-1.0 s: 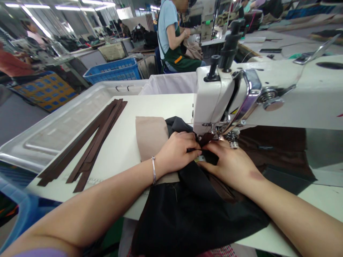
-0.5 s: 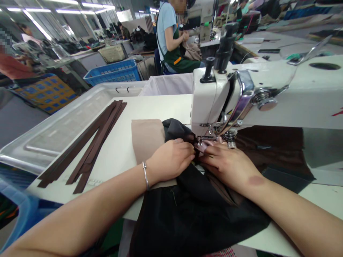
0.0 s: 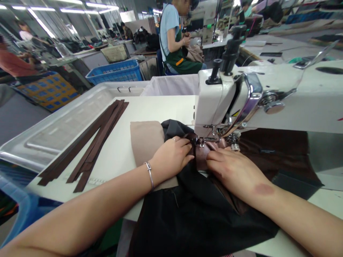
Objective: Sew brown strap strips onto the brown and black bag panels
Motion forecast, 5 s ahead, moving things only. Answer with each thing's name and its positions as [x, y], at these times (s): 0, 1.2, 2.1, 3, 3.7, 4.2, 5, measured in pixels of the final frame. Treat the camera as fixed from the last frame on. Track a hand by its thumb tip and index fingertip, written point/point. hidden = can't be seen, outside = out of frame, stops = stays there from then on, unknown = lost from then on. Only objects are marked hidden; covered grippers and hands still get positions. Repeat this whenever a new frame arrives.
brown and black bag panel with strap: [199, 198] [196, 200] [192, 197] [192, 199] [192, 201] [190, 201] [191, 199]
left hand: [194, 156]/[194, 147] [196, 161]/[200, 151] [189, 165]/[199, 151] [200, 157]/[196, 161] [198, 167]/[200, 161] [197, 170]/[200, 165] [203, 162]/[198, 164]
right hand: [212, 164]/[206, 167] [211, 177]/[204, 173] [210, 180]/[204, 171] [212, 180]/[201, 170] [214, 181]/[204, 172] stops

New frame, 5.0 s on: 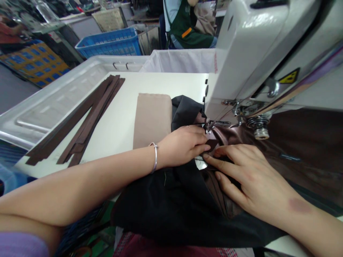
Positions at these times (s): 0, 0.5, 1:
brown and black bag panel with strap: [192, 189] [190, 188] [193, 177]
left hand: [209, 150]/[203, 152] [203, 159]/[206, 155] [204, 148]/[206, 146]
right hand: [221, 174]/[209, 163] [220, 172]/[209, 157] [220, 161]/[208, 146]

